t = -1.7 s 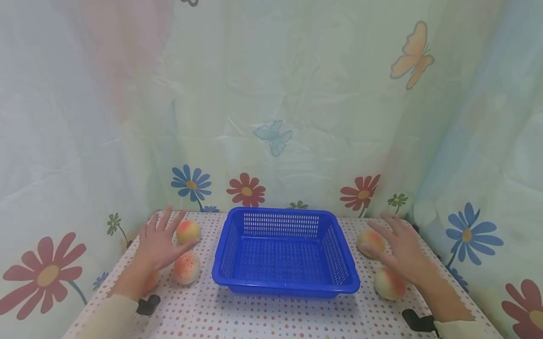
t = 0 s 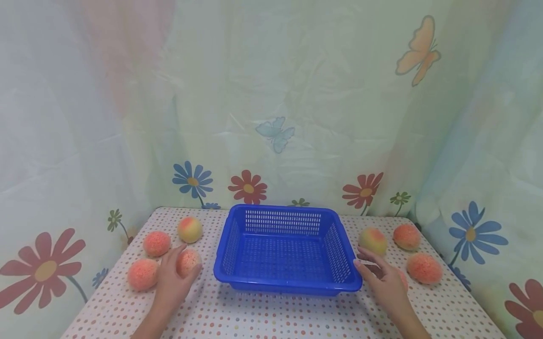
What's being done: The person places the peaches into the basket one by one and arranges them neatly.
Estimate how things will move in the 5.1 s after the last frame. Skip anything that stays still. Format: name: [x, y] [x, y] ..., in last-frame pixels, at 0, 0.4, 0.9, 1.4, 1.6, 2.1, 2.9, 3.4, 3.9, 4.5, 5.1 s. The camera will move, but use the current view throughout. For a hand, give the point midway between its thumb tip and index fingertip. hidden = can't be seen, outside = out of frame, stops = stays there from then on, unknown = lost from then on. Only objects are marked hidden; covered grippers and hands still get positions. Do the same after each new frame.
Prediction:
pink and cream peach: [188, 264] [188, 263] [188, 263] [187, 263] [187, 263] [187, 264] [189, 251] [194, 241] [205, 228] [229, 217] [251, 214]
left hand: [204, 253] [203, 255] [203, 255] [203, 256] [202, 257] [202, 257] [201, 246] [206, 233] [218, 222] [240, 210] [263, 207]

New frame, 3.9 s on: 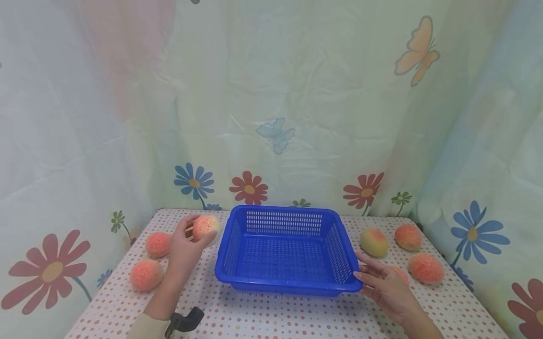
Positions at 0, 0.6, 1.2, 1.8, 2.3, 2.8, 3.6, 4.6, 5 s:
pink and cream peach: [206, 229] [230, 218] [252, 214] [271, 212] [284, 213] [291, 215] [307, 224] [315, 235] [317, 239]
left hand: [219, 222] [241, 210] [264, 207] [283, 205] [296, 207] [304, 211] [319, 219] [327, 231] [328, 233]

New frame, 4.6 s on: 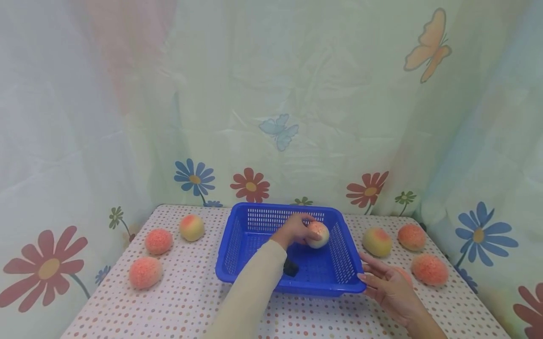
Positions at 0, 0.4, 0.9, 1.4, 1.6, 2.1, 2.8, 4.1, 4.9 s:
left hand: [329, 231] [331, 232] [330, 233] [330, 233] [329, 232] [328, 226] [324, 211] [283, 234] [246, 246]

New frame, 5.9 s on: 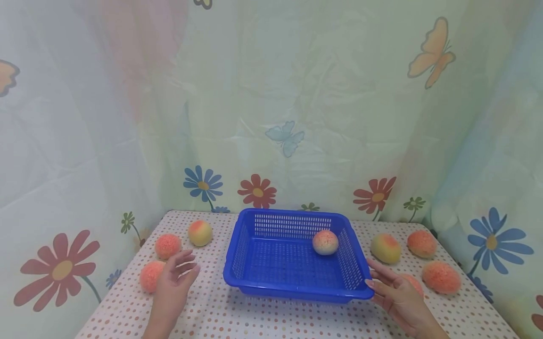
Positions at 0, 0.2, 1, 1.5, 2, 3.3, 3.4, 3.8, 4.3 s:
rosy peach: [154, 277] [154, 277] [154, 277] [156, 276] [156, 276] [155, 276] [155, 276] [156, 276] [166, 270]
left hand: [208, 258] [195, 259] [163, 264] [163, 268] [166, 270] [165, 271] [165, 271] [166, 270] [178, 262]

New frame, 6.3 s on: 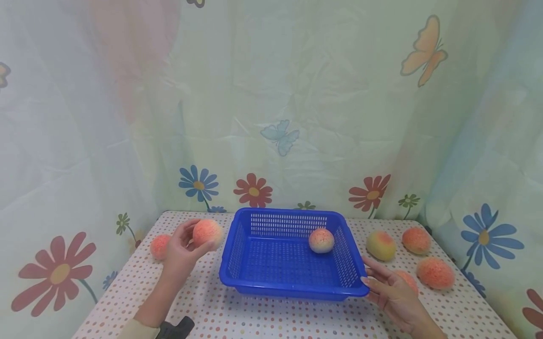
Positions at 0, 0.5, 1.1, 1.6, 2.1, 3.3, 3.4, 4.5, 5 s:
rosy peach: [208, 234] [223, 228] [237, 222] [248, 218] [258, 214] [277, 221] [277, 221] [286, 236] [287, 239]
left hand: [219, 231] [233, 223] [248, 216] [259, 212] [270, 208] [289, 215] [290, 216] [300, 230] [299, 233]

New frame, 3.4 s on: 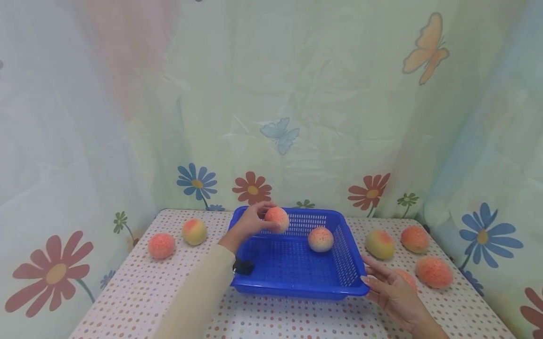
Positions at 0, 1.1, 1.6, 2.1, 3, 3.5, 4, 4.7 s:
rosy peach: [277, 220] [286, 235] stops
left hand: [290, 215] [299, 229] [298, 232] [298, 232] [296, 229] [292, 223] [286, 216] [276, 215]

